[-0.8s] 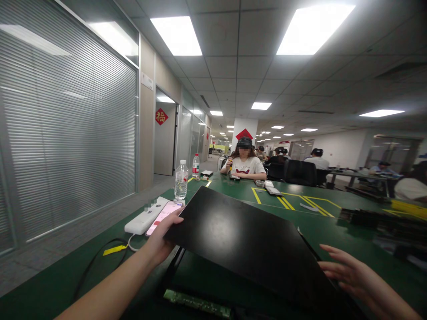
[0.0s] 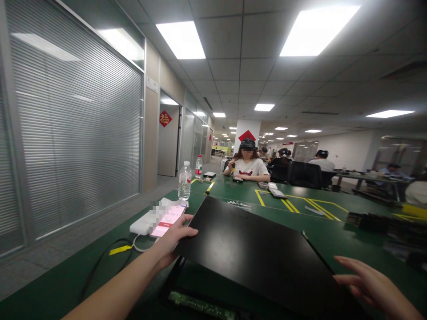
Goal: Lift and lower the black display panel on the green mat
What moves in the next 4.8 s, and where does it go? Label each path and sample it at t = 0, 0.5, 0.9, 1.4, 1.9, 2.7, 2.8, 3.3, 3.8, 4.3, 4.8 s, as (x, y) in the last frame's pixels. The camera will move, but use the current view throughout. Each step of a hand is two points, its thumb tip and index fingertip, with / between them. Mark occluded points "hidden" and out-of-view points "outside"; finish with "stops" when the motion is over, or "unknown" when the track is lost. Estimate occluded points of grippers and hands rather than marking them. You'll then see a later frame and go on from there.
black display panel: (250, 247) (253, 252) (253, 254) (252, 258) (252, 259) (252, 259) (252, 259) (252, 259) (252, 257) (251, 259) (251, 262)
left hand: (199, 231)/(196, 220) (199, 239)/(196, 226) (198, 242)/(195, 229) (198, 244)/(195, 234) (204, 248)/(201, 234) (201, 252)/(208, 235) (201, 252)/(208, 235) (206, 245)/(207, 232) (205, 240)/(205, 227) (198, 244)/(203, 234) (195, 248)/(202, 239)
right hand: (338, 257)/(334, 259) (343, 259)/(336, 260) (341, 260)/(334, 262) (337, 262)/(331, 263) (336, 266)/(330, 267) (334, 269)/(331, 274) (334, 269)/(332, 275) (337, 271)/(333, 275) (337, 270)/(334, 274) (336, 270)/(333, 274) (335, 267)/(332, 273)

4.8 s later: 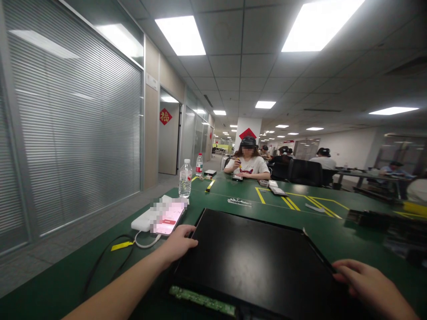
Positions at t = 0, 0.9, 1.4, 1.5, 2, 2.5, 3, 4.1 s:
left hand: (195, 243)/(203, 235) (192, 247)/(199, 237) (192, 247)/(198, 238) (192, 247)/(198, 238) (196, 248)/(201, 232) (199, 281)/(212, 251) (193, 293)/(214, 260) (189, 295)/(207, 251)

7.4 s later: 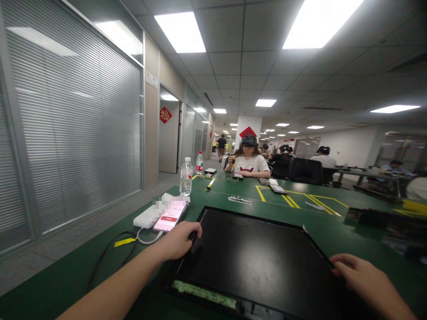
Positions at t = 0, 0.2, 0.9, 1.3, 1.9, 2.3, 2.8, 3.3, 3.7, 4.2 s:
black display panel: (253, 254) (252, 254) (252, 251) (252, 244) stops
left hand: (185, 242)/(199, 241) (185, 241)/(201, 234) (188, 238)/(202, 225) (192, 228)/(198, 213) (199, 226)/(197, 213) (206, 223)/(204, 217) (196, 233)/(207, 219) (208, 233)/(206, 223) (208, 233)/(206, 222) (209, 229)/(210, 221)

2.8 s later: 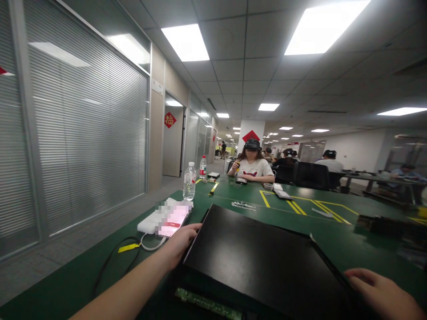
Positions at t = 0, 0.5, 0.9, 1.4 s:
left hand: (201, 242)/(211, 227) (213, 242)/(211, 232) (213, 243)/(211, 230) (215, 238)/(214, 229)

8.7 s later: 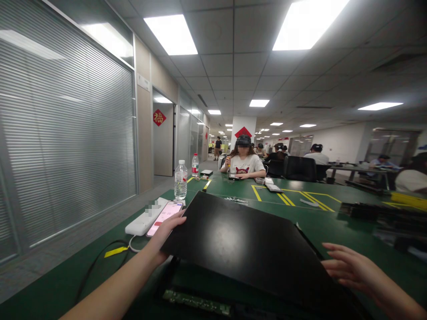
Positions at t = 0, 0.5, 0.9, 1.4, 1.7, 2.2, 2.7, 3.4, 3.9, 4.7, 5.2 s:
black display panel: (242, 241) (244, 245) (244, 247) (245, 247) (244, 247) (244, 247) (245, 248) (245, 248) (245, 248) (246, 248) (245, 251)
left hand: (190, 217)/(194, 208) (195, 223)/(199, 214) (195, 225)/(200, 217) (196, 226)/(201, 219) (198, 227)/(201, 221) (199, 227)/(202, 222) (199, 228)/(202, 222) (200, 228)/(202, 220) (200, 229)/(201, 222) (203, 227)/(203, 222) (201, 235)/(199, 223)

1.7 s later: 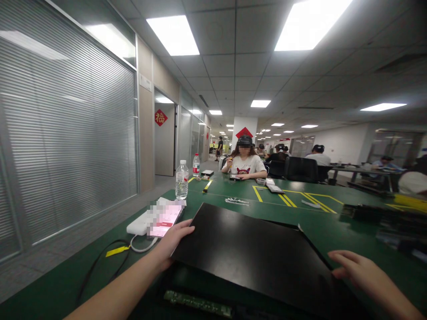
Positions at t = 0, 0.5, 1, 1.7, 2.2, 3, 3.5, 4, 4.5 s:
black display panel: (246, 249) (245, 249) (246, 249) (247, 249) (247, 250) (247, 249) (247, 253) (246, 258) (247, 259)
left hand: (199, 228)/(203, 222) (201, 228)/(203, 223) (201, 229)/(203, 223) (202, 229)/(203, 221) (202, 231)/(203, 223) (204, 229)/(205, 223) (203, 236)/(200, 224) (194, 245)/(196, 237) (194, 241)/(197, 242)

